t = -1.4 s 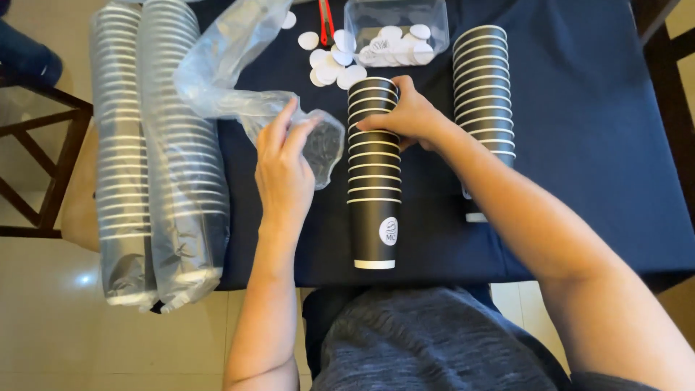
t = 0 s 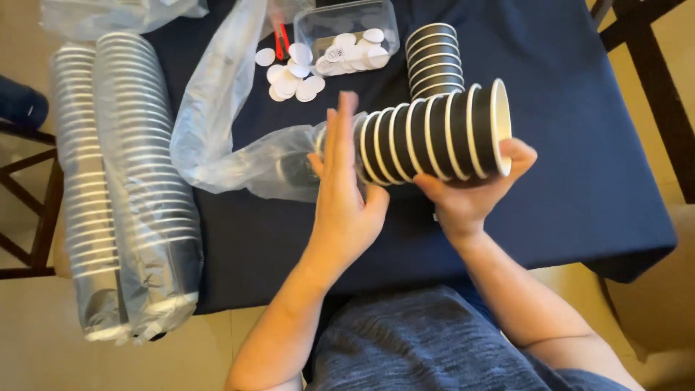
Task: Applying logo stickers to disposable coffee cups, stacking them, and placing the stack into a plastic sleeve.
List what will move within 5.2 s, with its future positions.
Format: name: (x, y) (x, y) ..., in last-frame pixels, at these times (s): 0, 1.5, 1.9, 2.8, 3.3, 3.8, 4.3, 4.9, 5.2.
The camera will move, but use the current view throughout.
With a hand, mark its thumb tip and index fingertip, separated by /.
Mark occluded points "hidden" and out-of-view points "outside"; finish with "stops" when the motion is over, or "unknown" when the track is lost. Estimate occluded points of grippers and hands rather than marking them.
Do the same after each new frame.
stack of black paper cups: (402, 144) (362, 162) (364, 172) (361, 201) (349, 181) (339, 171) (336, 169) (292, 154) (282, 127)
stack of black paper cups: (437, 81) (547, 63) (564, 52) (527, 158) (517, 168) (504, 162) (496, 171) (443, 184) (427, 176)
clear plastic sleeve: (206, 152) (195, 147) (201, 154) (210, 148) (202, 133) (203, 146) (211, 159) (270, 150) (310, 136)
left hand: (366, 190)/(349, 103) (350, 201)/(330, 137) (360, 210)/(338, 147) (380, 233)/(370, 161) (377, 203)/(352, 200) (358, 194)/(343, 211) (352, 178)/(364, 194) (515, 189)/(519, 194) (523, 205)/(530, 208)
right hand: (425, 172)/(499, 147) (562, 65)/(575, 32) (599, 59)/(640, 2) (603, 140)/(593, 159) (586, 140)/(592, 174) (579, 132)/(579, 154) (581, 140)/(580, 169) (531, 185)/(527, 197) (539, 208)/(540, 216)

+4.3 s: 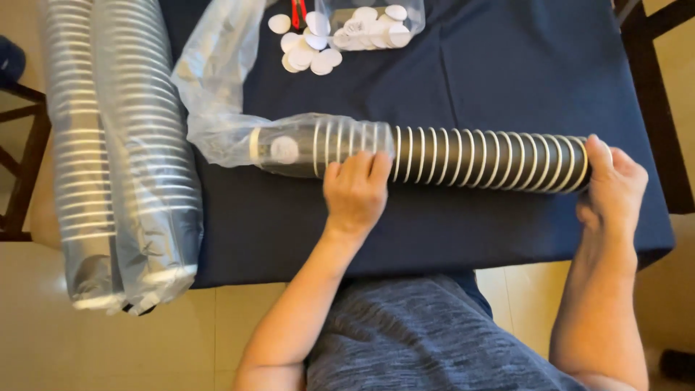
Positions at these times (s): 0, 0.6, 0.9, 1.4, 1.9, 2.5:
stack of black paper cups: (347, 149) (302, 131) (293, 101) (315, 107) (314, 106) (338, 111)
stack of black paper cups: (513, 161) (454, 173) (437, 164) (452, 188) (462, 190) (503, 127)
clear plastic sleeve: (223, 125) (284, 122) (326, 110) (360, 134) (366, 137) (391, 115)
left hand: (370, 157)/(379, 175) (534, 179)/(537, 185) (539, 196)/(545, 200) (564, 259)/(567, 250) (399, 179)/(415, 129) (504, 130)/(507, 116)
right hand: (592, 138)/(588, 166) (537, 180)/(532, 192) (541, 203)/(541, 211) (542, 229)/(546, 230) (534, 223)/(526, 205) (591, 128)/(581, 132)

